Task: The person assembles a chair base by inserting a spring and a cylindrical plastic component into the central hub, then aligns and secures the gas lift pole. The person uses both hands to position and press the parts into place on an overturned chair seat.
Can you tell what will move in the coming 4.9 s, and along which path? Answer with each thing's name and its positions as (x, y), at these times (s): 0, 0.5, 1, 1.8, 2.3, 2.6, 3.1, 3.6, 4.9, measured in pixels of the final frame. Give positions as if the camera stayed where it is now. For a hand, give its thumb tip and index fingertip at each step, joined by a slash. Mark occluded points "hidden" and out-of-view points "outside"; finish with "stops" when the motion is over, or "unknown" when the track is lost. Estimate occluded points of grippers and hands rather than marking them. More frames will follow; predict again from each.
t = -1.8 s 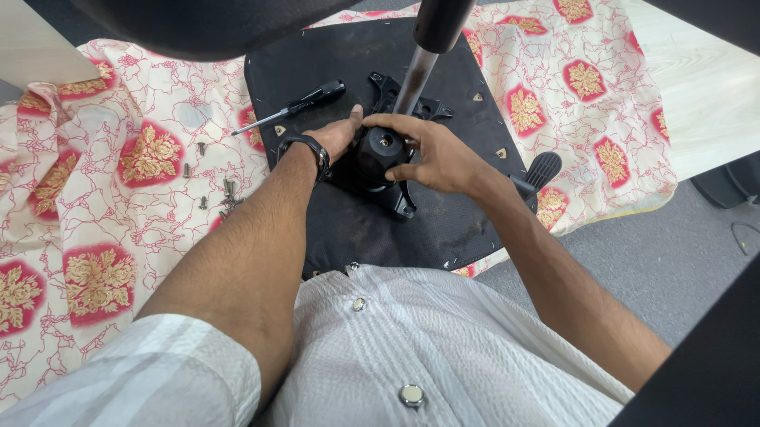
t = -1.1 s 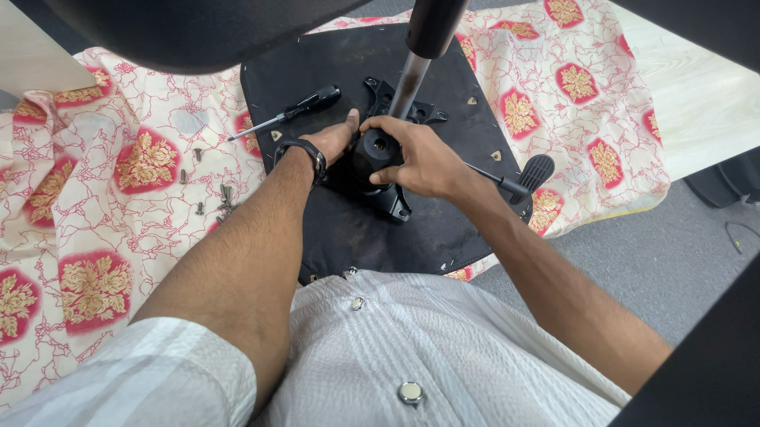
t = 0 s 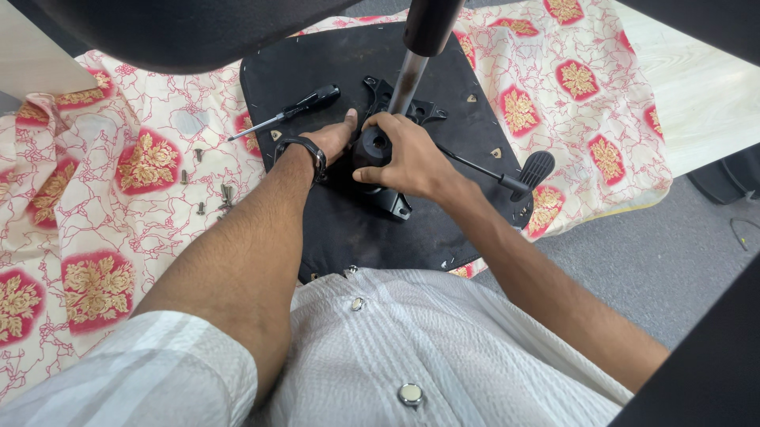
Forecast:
black cylindrical plastic tension knob: (373, 152) (370, 148) (369, 159) (365, 158) (361, 160) (362, 154) (365, 162) (360, 156) (358, 149)
left hand: (353, 111)/(352, 132) (346, 93)/(347, 143) (345, 93)/(342, 149) (351, 93)/(351, 145) (352, 90)/(348, 140) (351, 89)/(356, 136) (349, 92)/(345, 137) (351, 95)/(348, 136) (349, 88)/(344, 137)
right hand: (357, 180)/(366, 129) (356, 166)/(361, 144) (354, 170)/(355, 157) (348, 162)/(361, 146) (354, 184)/(352, 148) (349, 163)/(364, 141) (362, 187)/(354, 153) (345, 163)/(371, 135) (342, 152)/(365, 133)

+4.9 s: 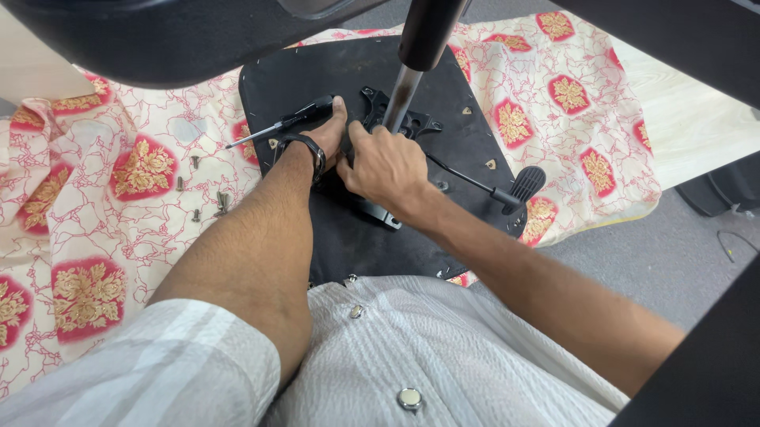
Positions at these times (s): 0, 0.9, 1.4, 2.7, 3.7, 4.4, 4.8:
left hand: (347, 96)/(342, 144) (342, 97)/(322, 141) (342, 100)/(318, 141) (330, 93)/(328, 154) (330, 94)/(329, 145) (331, 100)/(336, 161) (325, 95)/(332, 145)
right hand: (341, 159)/(363, 140) (342, 179)/(358, 144) (354, 188)/(348, 168) (323, 166)/(334, 147) (333, 188)/(332, 164) (329, 182)/(334, 158) (337, 196)/(335, 155)

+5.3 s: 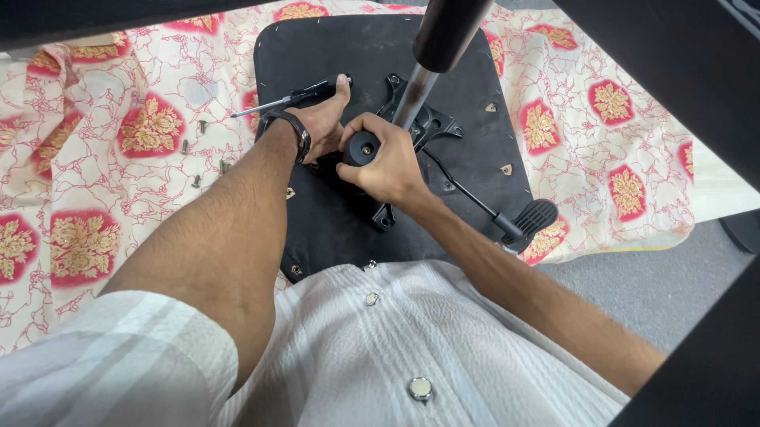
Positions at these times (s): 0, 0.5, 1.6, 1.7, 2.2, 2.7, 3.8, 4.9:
black cylindrical plastic tension knob: (362, 149) (354, 156) (356, 156) (354, 155) (357, 160) (351, 164) (352, 153) (352, 152)
left hand: (345, 75)/(346, 151) (354, 82)/(344, 130) (358, 87)/(336, 118) (355, 86)/(342, 117) (371, 100)/(358, 127) (370, 109)/(362, 140) (358, 94)/(348, 138) (353, 83)/(346, 139)
right hand: (343, 170)/(349, 146) (346, 183)/(342, 160) (348, 182)/(344, 158) (344, 179)/(344, 155) (347, 180)/(352, 131) (340, 172)/(353, 141) (332, 149)/(353, 130) (330, 145)/(354, 128)

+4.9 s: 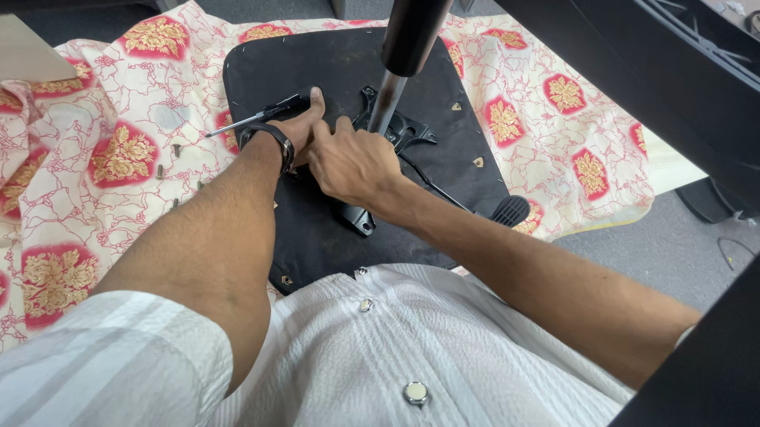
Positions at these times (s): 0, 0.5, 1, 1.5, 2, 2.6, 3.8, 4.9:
black cylindrical plastic tension knob: (334, 160) (332, 170) (332, 166) (338, 174) (329, 166) (335, 176) (331, 170) (332, 166)
left hand: (330, 92)/(327, 148) (332, 95)/(314, 137) (328, 89)/(331, 139) (335, 96)/(329, 145) (344, 100)/(329, 140) (317, 146)/(343, 144) (334, 144)/(327, 159) (330, 148)/(331, 154)
right hand: (311, 155)/(334, 137) (325, 183)/(328, 159) (312, 165)/(337, 146) (331, 184)/(336, 164) (310, 164)/(334, 142) (321, 188)/(327, 158) (308, 159)/(333, 143) (308, 162)/(337, 142)

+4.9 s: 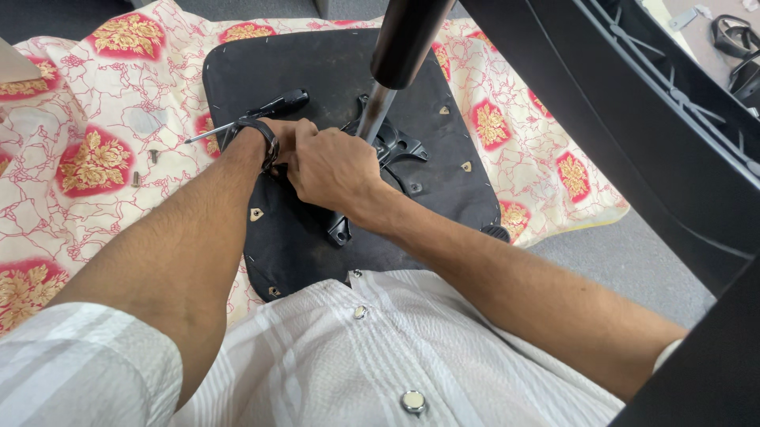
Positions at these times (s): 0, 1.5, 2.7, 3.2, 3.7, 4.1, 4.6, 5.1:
left hand: (314, 149)/(315, 155) (308, 156)/(315, 153) (305, 158)/(318, 146) (308, 144)/(311, 133) (306, 151)/(313, 141) stops
right hand: (291, 164)/(321, 144) (301, 196)/(303, 164) (307, 201)/(298, 170) (294, 167)/(307, 144) (319, 200)/(313, 139) (315, 195)/(295, 156) (291, 168)/(318, 145) (310, 199)/(303, 166)

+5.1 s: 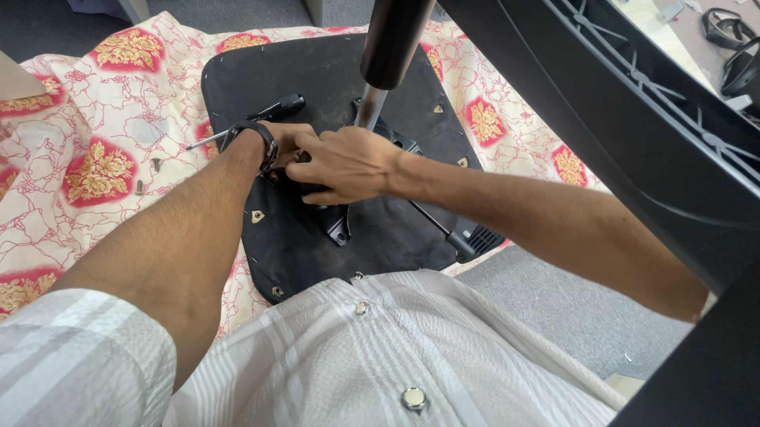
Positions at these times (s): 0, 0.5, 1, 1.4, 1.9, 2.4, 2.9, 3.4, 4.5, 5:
right hand: (306, 204)/(298, 170) (291, 193)/(296, 169) (295, 197)/(306, 162) (299, 197)/(301, 165) (289, 170)/(315, 153) (304, 207)/(295, 171) (294, 185)/(308, 161) (291, 172)/(315, 162) (300, 188)/(318, 156) (297, 172)/(316, 150)

